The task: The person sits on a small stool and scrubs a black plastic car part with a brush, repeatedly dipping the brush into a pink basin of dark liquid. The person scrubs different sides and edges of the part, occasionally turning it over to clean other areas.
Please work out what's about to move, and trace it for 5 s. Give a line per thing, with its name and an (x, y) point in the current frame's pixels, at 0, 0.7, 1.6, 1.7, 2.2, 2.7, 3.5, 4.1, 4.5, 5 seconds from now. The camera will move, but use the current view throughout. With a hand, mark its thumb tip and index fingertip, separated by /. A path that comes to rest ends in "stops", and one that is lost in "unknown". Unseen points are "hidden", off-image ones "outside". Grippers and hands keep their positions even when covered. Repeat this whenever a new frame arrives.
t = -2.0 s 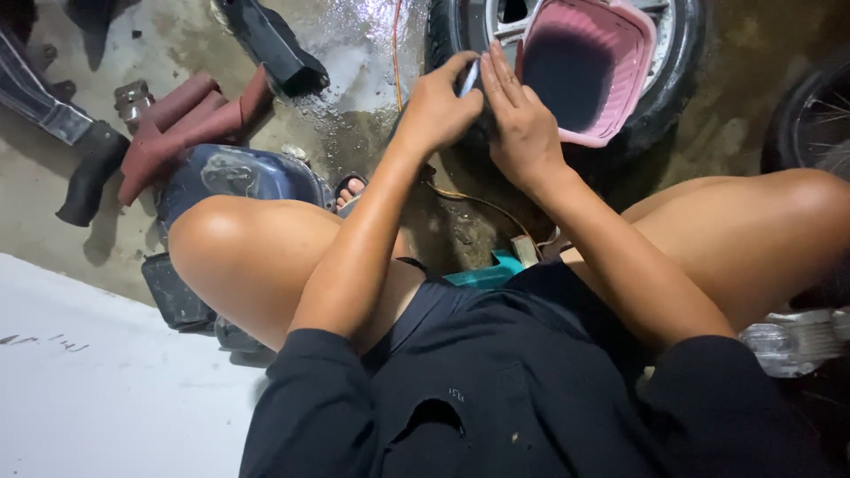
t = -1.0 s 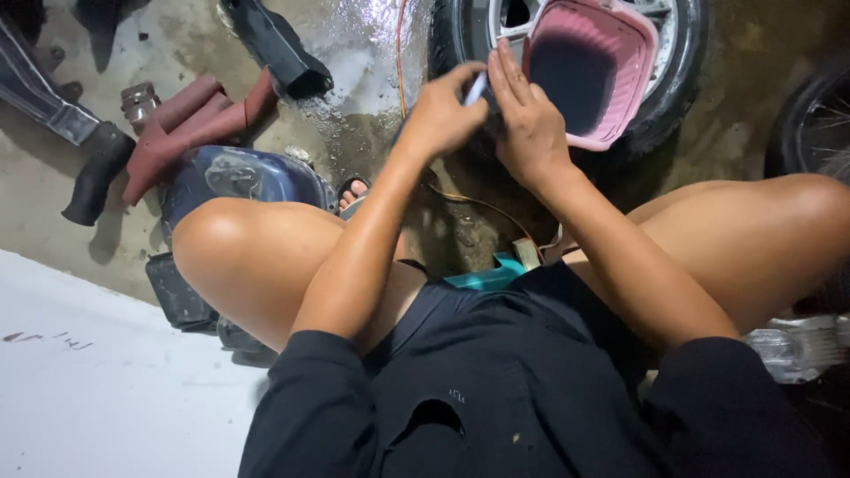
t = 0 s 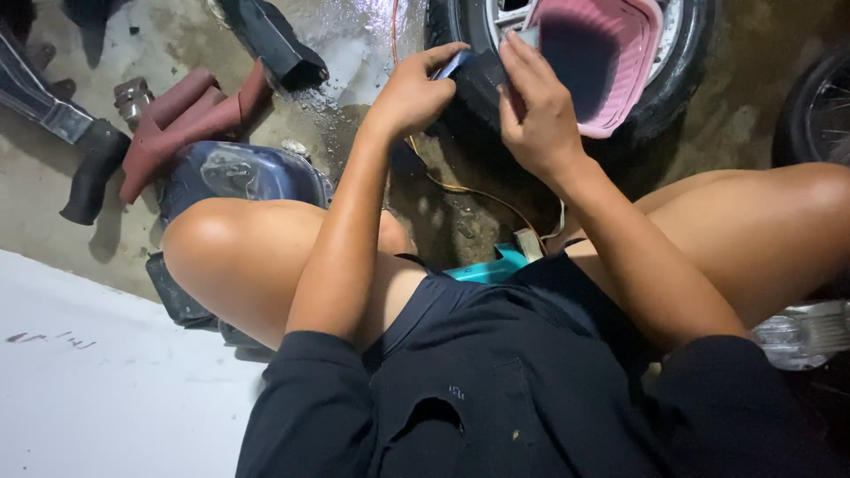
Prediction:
glossy black plastic vehicle panel: (458, 74) (463, 82) (468, 87) (475, 79) (465, 88) (468, 80) (467, 77) (463, 74) (481, 82) (443, 80)
small gray sanding sheet: (519, 50) (499, 55) (494, 53) (509, 34) (499, 49) (495, 44) (563, 24) (553, 51) (549, 18) (523, 1)
left hand: (437, 89)/(474, 52) (467, 89)/(480, 47) (471, 81)/(481, 44) (469, 83)/(479, 42) (469, 90)/(481, 51) (477, 75)/(483, 37) (468, 80)/(476, 48) (455, 88)/(480, 49) (523, 100)/(502, 38) (515, 111)/(487, 26)
right hand: (504, 88)/(499, 43) (509, 111)/(477, 55) (511, 125)/(475, 59) (518, 115)/(490, 39) (506, 132)/(476, 63) (504, 111)/(479, 52) (560, 72)/(550, 16) (553, 71)/(543, 39) (554, 64)/(532, 13) (533, 61)/(510, 9)

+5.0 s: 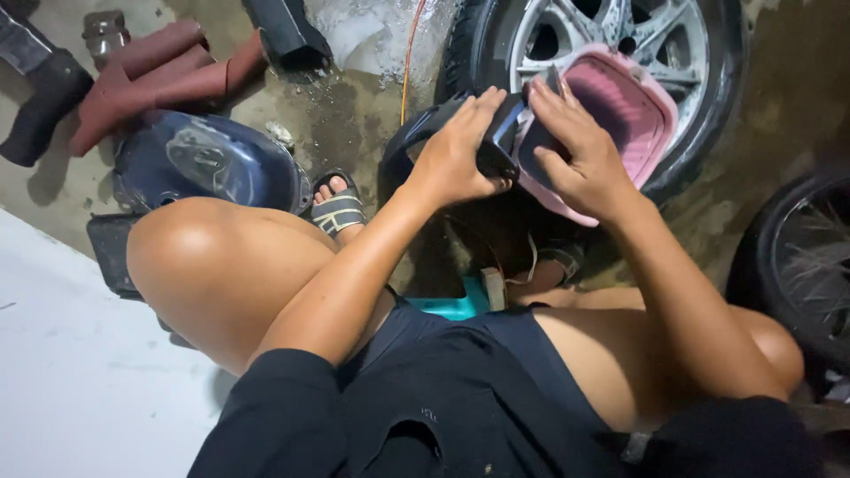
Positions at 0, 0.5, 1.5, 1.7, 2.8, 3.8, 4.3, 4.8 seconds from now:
glossy black plastic vehicle panel: (445, 130) (437, 123) (431, 125) (431, 124) (434, 123) (429, 122) (440, 117) (438, 118)
small gray sanding sheet: (545, 88) (519, 94) (528, 91) (505, 111) (520, 96) (508, 111) (588, 64) (572, 123)
right hand: (539, 149)/(530, 92) (516, 160)/(495, 115) (530, 128)/(511, 95) (524, 144)/(500, 119) (517, 141)/(498, 112) (522, 150)/(497, 129) (579, 85)/(563, 70) (585, 124)/(599, 154)

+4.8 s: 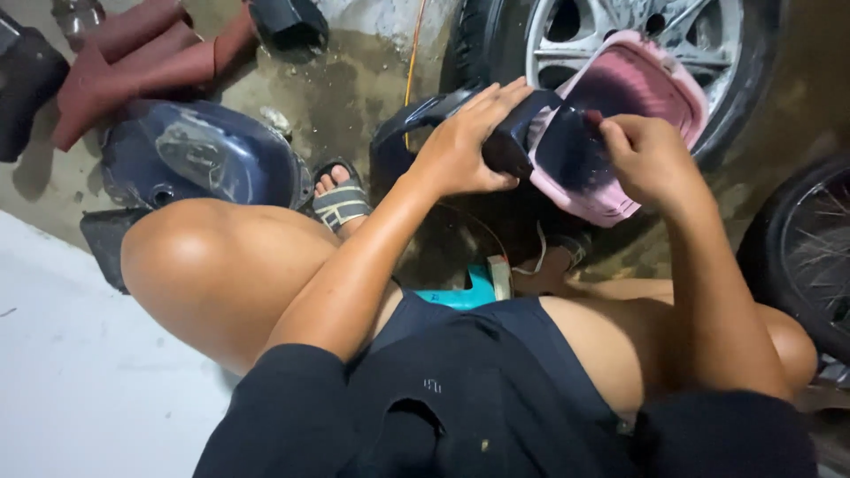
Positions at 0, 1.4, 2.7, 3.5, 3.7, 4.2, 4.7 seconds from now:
small gray sanding sheet: (594, 122) (546, 120) (531, 140) (554, 115) (546, 126) (550, 103) (549, 100)
right hand: (607, 124)/(621, 158) (570, 129)/(539, 127) (528, 158)/(520, 139) (561, 122)/(543, 107) (571, 154)/(539, 120) (556, 117)/(542, 106) (560, 103)/(545, 96)

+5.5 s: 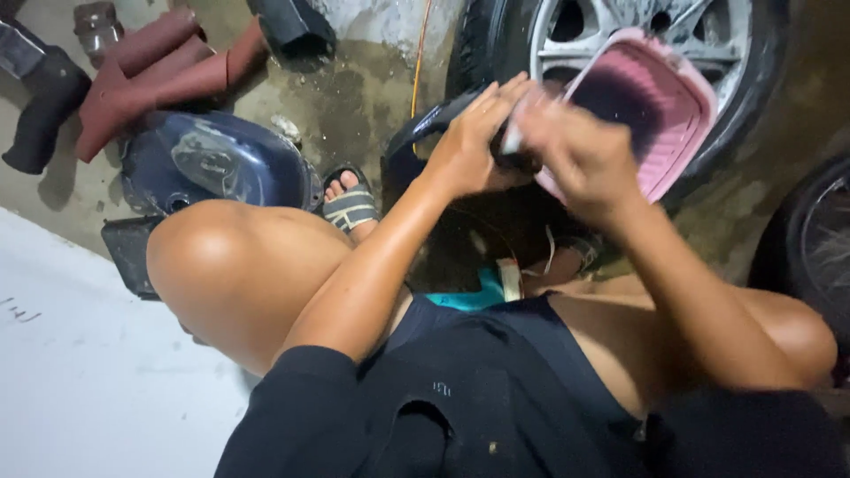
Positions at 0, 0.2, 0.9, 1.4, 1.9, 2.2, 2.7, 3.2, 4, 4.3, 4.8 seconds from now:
small gray sanding sheet: (523, 125) (545, 98) (545, 93) (545, 89) (542, 91) (523, 117) (535, 108) (587, 130) (578, 115) (561, 113) (559, 114)
left hand: (534, 163)/(531, 83) (526, 181)/(531, 86) (531, 182)/(533, 86) (531, 178)/(532, 85) (528, 180)/(530, 87) (525, 181)/(535, 101) (520, 185)/(529, 88) (521, 179)/(535, 87) (533, 187)/(537, 97) stops
right hand: (545, 138)/(523, 123) (560, 109)/(550, 89) (566, 100)/(543, 98) (566, 97)/(541, 99) (557, 99)/(538, 95) (536, 136)/(521, 111) (557, 124)/(528, 121) (591, 124)/(615, 159) (607, 150)/(565, 122) (573, 135)/(538, 126) (539, 147)/(538, 132)

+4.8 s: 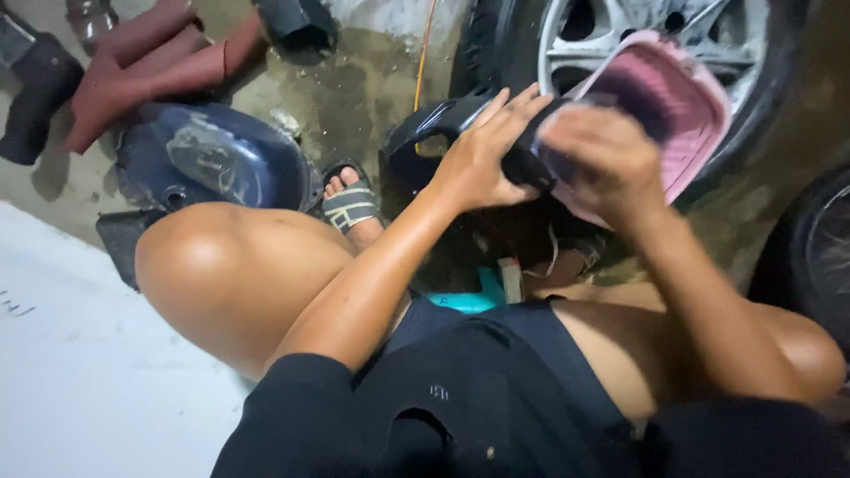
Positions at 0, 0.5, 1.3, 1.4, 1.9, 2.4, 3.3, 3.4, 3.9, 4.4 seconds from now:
small gray sanding sheet: (568, 119) (571, 119) (590, 109) (572, 122) (580, 109) (588, 104) (567, 120) (582, 108) (576, 114) (592, 95)
right hand: (547, 153)/(547, 137) (585, 126)/(560, 125) (588, 136)/(557, 131) (555, 150)/(539, 151) (561, 142)/(552, 139) (590, 138)/(555, 125) (551, 145)/(544, 145) (578, 133)/(553, 133) (562, 144)/(545, 143) (603, 118)/(580, 102)

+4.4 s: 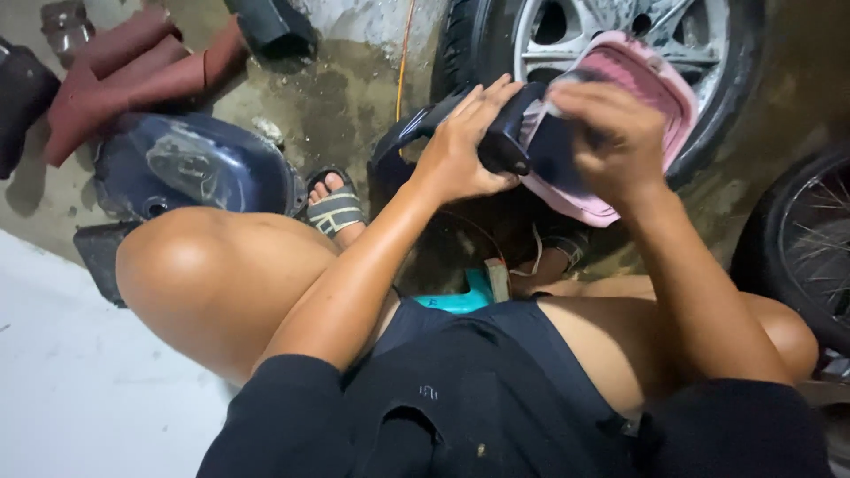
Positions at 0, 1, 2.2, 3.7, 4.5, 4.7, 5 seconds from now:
small gray sanding sheet: (563, 92) (541, 107) (538, 113) (527, 109) (532, 98) (533, 96) (539, 94)
right hand: (575, 114)/(552, 99) (555, 125)/(525, 128) (528, 134)/(515, 133) (538, 124)/(524, 123) (550, 115)/(534, 101) stops

